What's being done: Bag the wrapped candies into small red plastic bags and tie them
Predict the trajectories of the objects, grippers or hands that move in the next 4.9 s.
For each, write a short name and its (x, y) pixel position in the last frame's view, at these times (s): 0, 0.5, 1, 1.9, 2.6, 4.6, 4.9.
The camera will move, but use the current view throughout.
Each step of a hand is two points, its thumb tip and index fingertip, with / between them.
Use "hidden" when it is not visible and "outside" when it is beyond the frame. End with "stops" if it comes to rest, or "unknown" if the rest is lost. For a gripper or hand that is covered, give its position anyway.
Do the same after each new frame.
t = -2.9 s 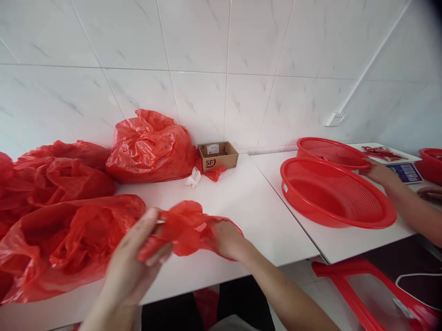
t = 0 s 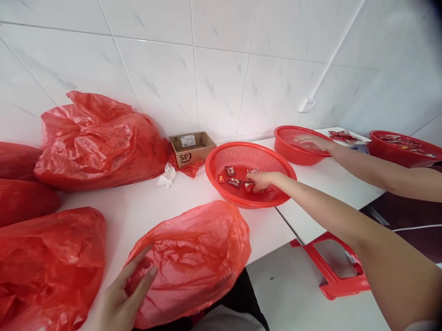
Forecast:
small red plastic bag: (190, 262) (192, 252) (187, 252) (183, 254) (178, 260) (170, 240) (168, 245)
dark red and white wrapped candy: (250, 185) (191, 235) (174, 221) stops
dark brown wrapped candy: (235, 182) (235, 182) (229, 179) hidden (182, 238) (156, 231) (156, 231)
dark brown wrapped candy: (230, 171) (230, 171) (230, 171) (230, 171) (230, 171) (223, 166) (171, 233)
left hand: (154, 266)/(150, 247) (167, 257)/(164, 236) (163, 266)/(164, 252) (151, 271)/(148, 246) (137, 260)/(133, 241) (115, 271)/(121, 258) (126, 268)/(123, 259)
right hand: (256, 192)/(249, 184) (207, 245)/(195, 231) (229, 186)/(224, 180) unknown

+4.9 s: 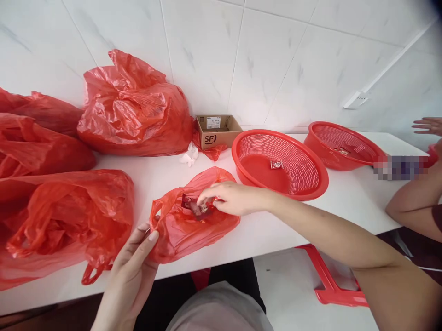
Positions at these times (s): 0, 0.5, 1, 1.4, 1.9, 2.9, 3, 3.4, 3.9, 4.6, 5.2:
small red plastic bag: (193, 219) (191, 222) (191, 220) (190, 222) (189, 231) (170, 205) (195, 205) (226, 198) (186, 213) (184, 194) (174, 203)
dark brown wrapped candy: (200, 209) (192, 226) (192, 226) (192, 226) (192, 226) hidden hidden hidden hidden hidden hidden
small red and white wrapped candy: (276, 165) (270, 170) (266, 174) (198, 208) hidden hidden hidden hidden hidden hidden hidden
left hand: (157, 231)/(153, 222) (158, 240)/(153, 229) (157, 239)/(151, 229) (153, 234)/(148, 225) (151, 247)/(149, 244) unknown
right hand: (220, 201)/(202, 209) (249, 156)/(242, 148) (269, 180)/(267, 175) (216, 199)/(213, 186) (245, 210)/(238, 213) (276, 106)/(274, 94) (270, 103)/(266, 94) (248, 101)/(251, 94) (264, 92)/(263, 83) (206, 140)/(200, 136) (180, 153)/(164, 149)

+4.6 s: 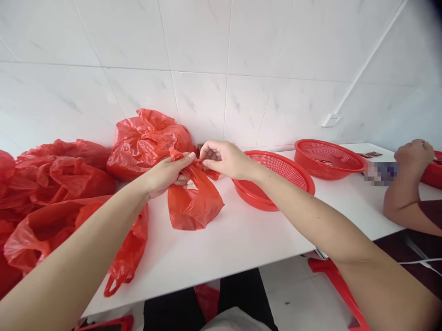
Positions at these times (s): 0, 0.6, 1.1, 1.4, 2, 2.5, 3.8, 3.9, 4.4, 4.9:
small red plastic bag: (193, 200) (186, 208) (197, 199) (202, 195) (208, 219) (211, 228) (206, 225) (202, 222) (199, 221) (188, 220)
left hand: (199, 155)/(198, 170) (183, 178)/(192, 174) (171, 202)/(174, 205) (184, 203)/(187, 217) (200, 207)/(202, 197) (204, 226)/(208, 218) (170, 236)/(174, 259) (161, 223)/(175, 235) (193, 198)/(191, 212) (191, 212)/(191, 207)
right hand: (206, 163)/(202, 161) (190, 173)/(179, 171) (219, 160)/(222, 168) (218, 160)/(221, 166) (215, 190)/(211, 192) (222, 211)/(221, 214) (222, 182)/(225, 191) (218, 179)/(220, 188) (186, 185)/(188, 188) (200, 207)/(198, 199)

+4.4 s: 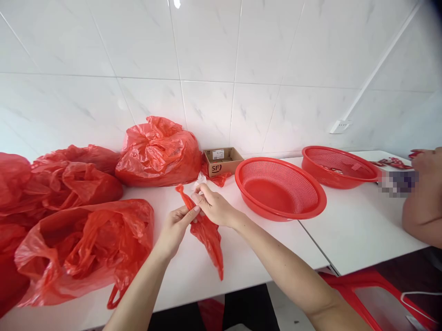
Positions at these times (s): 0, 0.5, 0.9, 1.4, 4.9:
small red plastic bag: (206, 232) (195, 230) (193, 235) (199, 244) (158, 252)
large open red bag of spare bags: (86, 250) (86, 250) (86, 250) (86, 250) (95, 233)
left hand: (200, 207)/(198, 221) (198, 222)/(198, 216) (195, 219)/(190, 214) (194, 219)/(199, 216) (142, 242)/(142, 235)
right hand: (193, 194)/(194, 196) (207, 216)/(205, 208) (197, 229)/(200, 219) (205, 223)/(203, 229) (218, 209)/(216, 205)

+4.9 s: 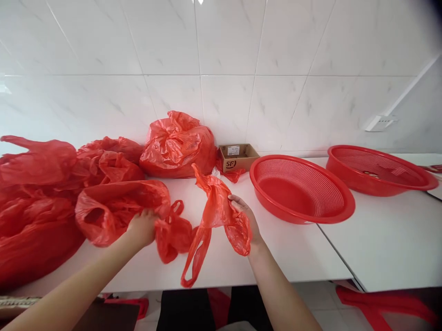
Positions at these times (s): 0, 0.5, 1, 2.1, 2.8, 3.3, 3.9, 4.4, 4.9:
small red plastic bag: (173, 235) (192, 285) hidden hidden hidden hidden hidden hidden hidden
small red plastic bag: (221, 211) (226, 232) (230, 230) (231, 238) (237, 237) (247, 288) (234, 267) (225, 261) (222, 255)
red plastic colander basket: (380, 171) (380, 171) (380, 171) (380, 171) (380, 171) (316, 205) (301, 207) stops
large open red bag of spare bags: (123, 211) (126, 217) (127, 210) (155, 218) stops
bunch of red wrapped candies: hidden hidden hidden (330, 187) (330, 187) (330, 187) (305, 204) (230, 239) (230, 233)
left hand: (160, 224)/(160, 218) (189, 282)/(197, 264) (162, 206)/(157, 200) (216, 220)/(209, 208) (199, 231)/(209, 210) (215, 239)/(222, 222) (206, 237)/(201, 222) (208, 245)/(203, 218) (209, 244)/(202, 220)
right hand: (232, 202)/(230, 197) (238, 218)/(236, 215) (240, 217)/(238, 215) (243, 239)/(231, 229) (295, 214)/(283, 199) (277, 196)/(274, 180) (300, 200)/(297, 196) (240, 241)/(223, 231) (238, 237)/(232, 226)

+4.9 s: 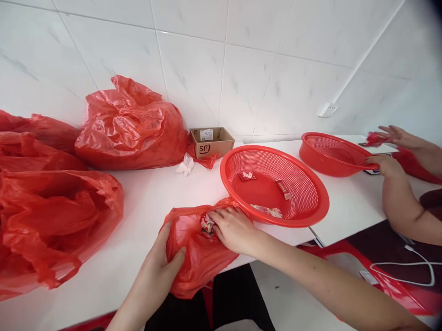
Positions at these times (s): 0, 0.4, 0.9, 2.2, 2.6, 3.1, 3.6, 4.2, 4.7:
small red plastic bag: (200, 250) (202, 241) (211, 232) (202, 235) (197, 238) (173, 225) (159, 200) (218, 272) (187, 269)
bunch of red wrapped candies: (208, 224) (208, 224) (222, 221) (222, 221) (222, 221) (222, 221) hidden hidden hidden
long pale wrapped candy: (268, 211) (268, 211) (261, 192) (200, 236) (200, 236) hidden hidden hidden hidden
red stick-shaped wrapped candy: (284, 189) (284, 189) hidden (248, 178) (194, 211) hidden hidden hidden hidden
small red and white wrapped candy: (247, 176) (247, 176) (247, 176) (246, 176) (200, 214) hidden hidden hidden hidden
left hand: (183, 242)/(173, 216) (200, 227)/(177, 209) (191, 223)/(184, 204) (155, 246)/(153, 244) (166, 238)/(146, 263) (84, 226)/(80, 221) (81, 124)/(97, 133) (216, 223)/(213, 193) (197, 189)/(184, 216)
right hand: (217, 227)/(209, 217) (223, 220)/(210, 204) (262, 196)/(259, 193) (255, 183)/(248, 177) (206, 228)/(199, 205) (230, 205)/(236, 207) (246, 165)/(246, 167) unknown

